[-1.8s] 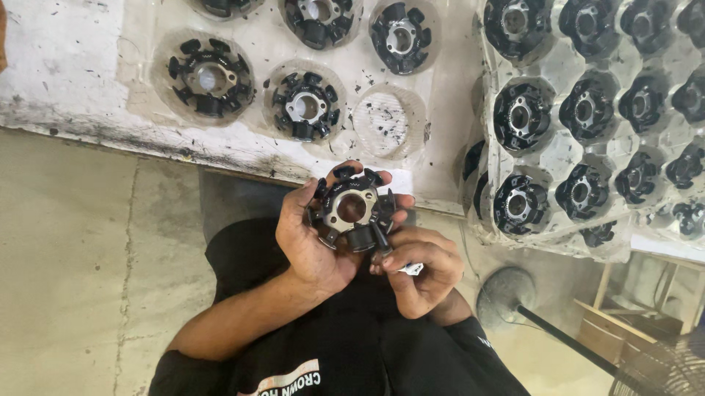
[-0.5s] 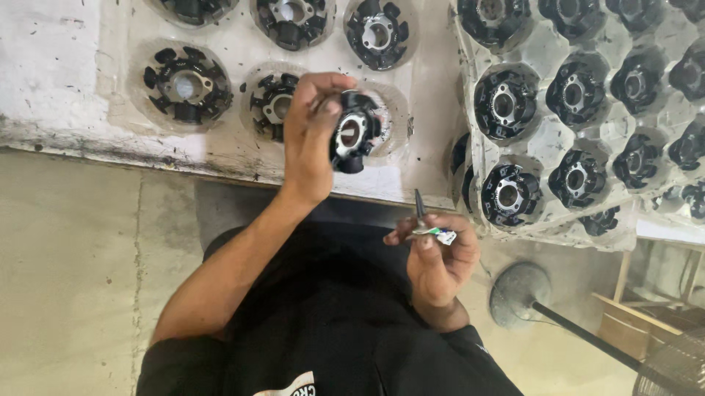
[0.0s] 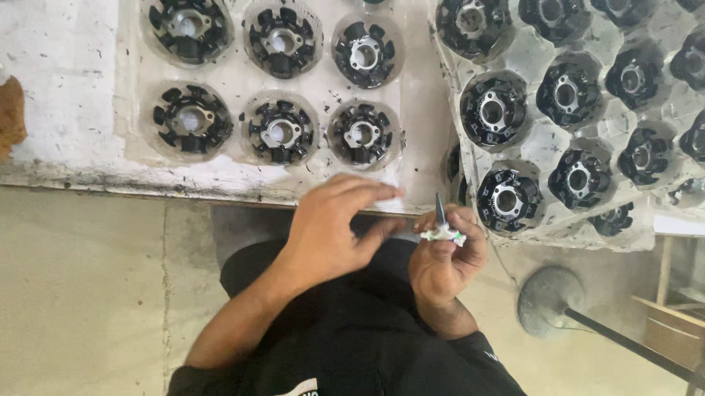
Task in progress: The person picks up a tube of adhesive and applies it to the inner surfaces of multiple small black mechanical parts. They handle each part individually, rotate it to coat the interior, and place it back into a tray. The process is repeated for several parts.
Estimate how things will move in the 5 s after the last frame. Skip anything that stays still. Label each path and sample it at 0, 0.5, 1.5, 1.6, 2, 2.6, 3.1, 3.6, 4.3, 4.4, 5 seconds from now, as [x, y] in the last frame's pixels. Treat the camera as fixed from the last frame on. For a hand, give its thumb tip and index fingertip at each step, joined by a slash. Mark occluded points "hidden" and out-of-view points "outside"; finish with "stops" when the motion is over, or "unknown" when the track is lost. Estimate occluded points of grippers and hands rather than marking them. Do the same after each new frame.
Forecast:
black stator core with metal hub: [365, 54] [365, 54] [365, 54] [365, 54] [366, 53] [346, 183] [311, 201] [334, 224] [334, 221] [331, 218] [313, 253]
crumpled adhesive tube with dark nozzle: [443, 232] [396, 231] [375, 223] [399, 221] [427, 224] [429, 244] [393, 274] [380, 270] [381, 265] [379, 259] [389, 298]
left hand: [394, 221]/[395, 193] [376, 233]/[374, 225] [359, 209]/[367, 207] [368, 208]/[378, 200] [373, 78]/[365, 58] [347, 213]/[331, 179] [259, 180]/[308, 155] [298, 197]/[343, 178] [302, 195]/[345, 178] [299, 189]/[342, 175] [314, 278]/[329, 220]
right hand: [446, 248]/[455, 222] [389, 230]/[407, 221] [381, 212]/[390, 211] [396, 221]/[412, 211] [424, 230]/[444, 217] [426, 246]/[433, 237] [387, 276]/[396, 263] [377, 266]/[384, 262] [376, 265]/[385, 261] [373, 260]/[381, 257] [384, 296]/[376, 293]

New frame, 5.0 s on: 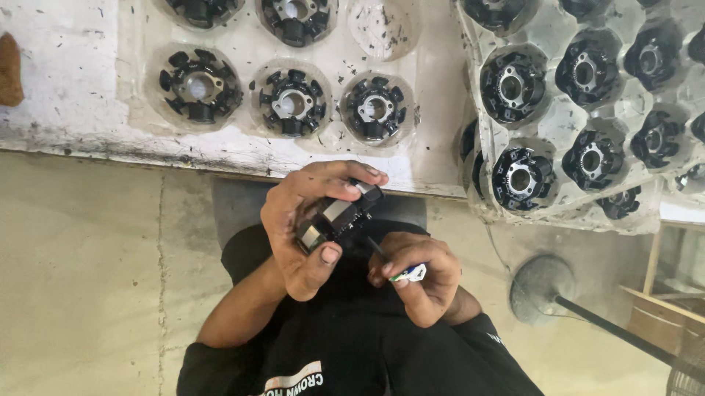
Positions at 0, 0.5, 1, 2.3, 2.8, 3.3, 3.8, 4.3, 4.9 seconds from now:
black stator core with metal hub: [339, 216] [340, 224] [339, 219] [390, 11] [380, 22] stops
black stator core with metal hub: hidden hidden hidden hidden hidden outside [253, 172] [320, 221] [330, 219]
crumpled adhesive tube with dark nozzle: [403, 273] [398, 266] [402, 270] [412, 256] [418, 239] [416, 235] [386, 256] [377, 269] [382, 266]
left hand: [334, 246]/[349, 189] [352, 254]/[367, 201] [349, 246]/[366, 190] outside unknown
right hand: [398, 271]/[390, 267] [393, 263]/[384, 264] [401, 267]/[387, 268] [407, 255]/[404, 251] [412, 238]/[409, 232] [410, 238]/[404, 230] [383, 258]/[373, 250] [370, 267]/[359, 266] [377, 262]/[368, 266]

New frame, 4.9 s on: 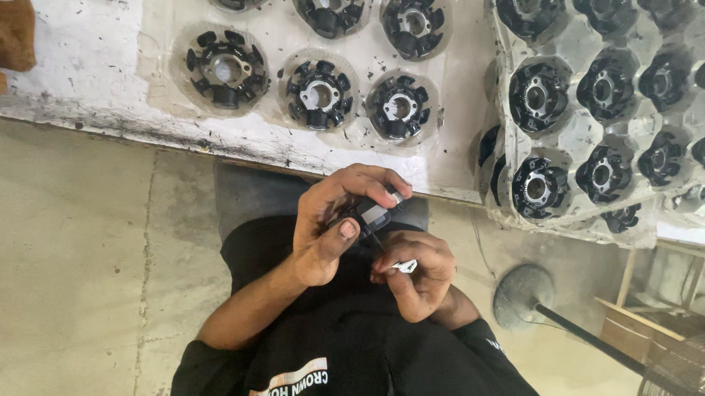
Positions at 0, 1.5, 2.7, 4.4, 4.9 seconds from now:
black stator core with metal hub: [363, 215] [357, 206] [307, 110] hidden outside
crumpled adhesive tube with dark nozzle: [400, 265] [408, 263] [417, 245] [404, 206] [393, 209]
left hand: [351, 224]/[385, 199] [322, 178]/[363, 165] [259, 76]/[306, 70] unknown
right hand: [394, 261]/[386, 264] [399, 258]/[393, 262] [409, 245]/[403, 244] [403, 215]/[396, 199] [388, 217]/[387, 200]

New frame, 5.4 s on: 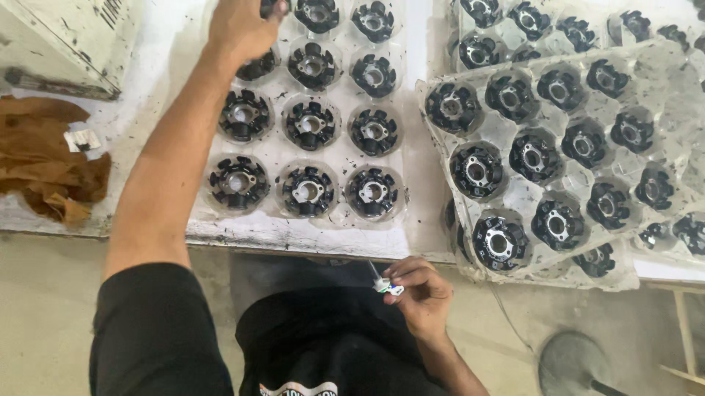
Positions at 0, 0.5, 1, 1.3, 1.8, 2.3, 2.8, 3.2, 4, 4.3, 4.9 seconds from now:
black stator core with metal hub: hidden [294, 197] [295, 253] [305, 259] [326, 261] [339, 257] [344, 265] [356, 270] [360, 270] [352, 264] [336, 260]
crumpled adhesive tube with dark nozzle: [386, 286] [388, 283] [377, 289] [376, 293] [388, 304] [397, 299] [392, 308] [397, 313] [397, 316] [398, 314] [399, 308]
right hand: [383, 297]/[398, 285] [384, 292]/[402, 285] [376, 297]/[392, 286] [375, 301]/[392, 290] [386, 307]/[399, 299] [402, 297]/[408, 290] [388, 308]/[385, 301] [392, 312]/[388, 307] [393, 315]/[389, 316] [395, 319]/[388, 314] [396, 312]/[386, 309]

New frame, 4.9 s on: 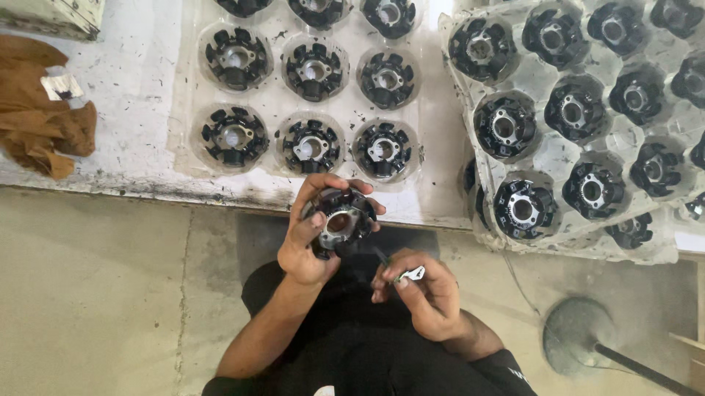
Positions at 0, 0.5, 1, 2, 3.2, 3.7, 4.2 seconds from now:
black stator core with metal hub: [338, 222] [349, 251] [358, 250] [362, 243] [303, 126] hidden hidden
crumpled adhesive tube with dark nozzle: [407, 274] [398, 296] [403, 290] [407, 293] [438, 209] [422, 251] [422, 235]
left hand: [317, 213]/[342, 183] [351, 271]/[362, 226] [361, 266]/[369, 222] [355, 255]/[365, 212] [255, 92]/[299, 89] unknown
right hand: [403, 278]/[392, 274] [392, 297]/[383, 300] [401, 290]/[390, 297] [406, 295]/[394, 300] [424, 209]/[435, 202] [403, 241]/[415, 241] [413, 231]/[423, 223]

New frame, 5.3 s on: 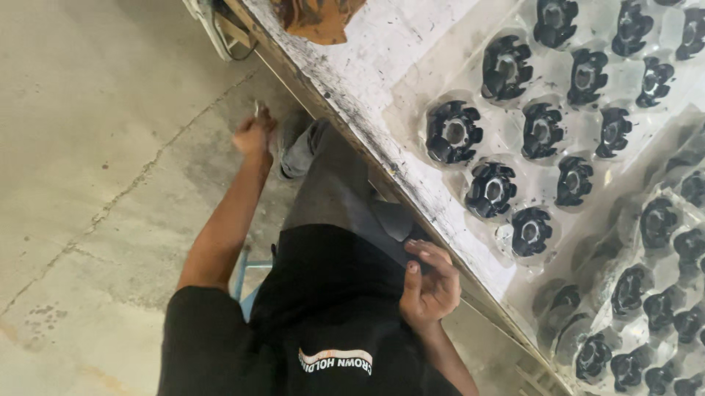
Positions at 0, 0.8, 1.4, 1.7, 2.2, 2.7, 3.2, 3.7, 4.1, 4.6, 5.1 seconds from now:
black stator core with metal hub: [587, 77] [587, 77] [587, 77] [587, 77] [587, 77] [577, 135] [563, 222] [565, 292] [559, 293] [557, 290] [549, 286]
blue and white adhesive tube: hidden hidden hidden [458, 213] [506, 306] [510, 308] [484, 307] [486, 321] stops
right hand: [414, 260]/[425, 254] [383, 259]/[387, 252] [411, 267]/[430, 260] [435, 271]/[491, 264] [492, 324]/[511, 308] [501, 328]/[513, 308] [479, 318]/[507, 326] [484, 330]/[513, 348] [502, 339]/[510, 352] stops

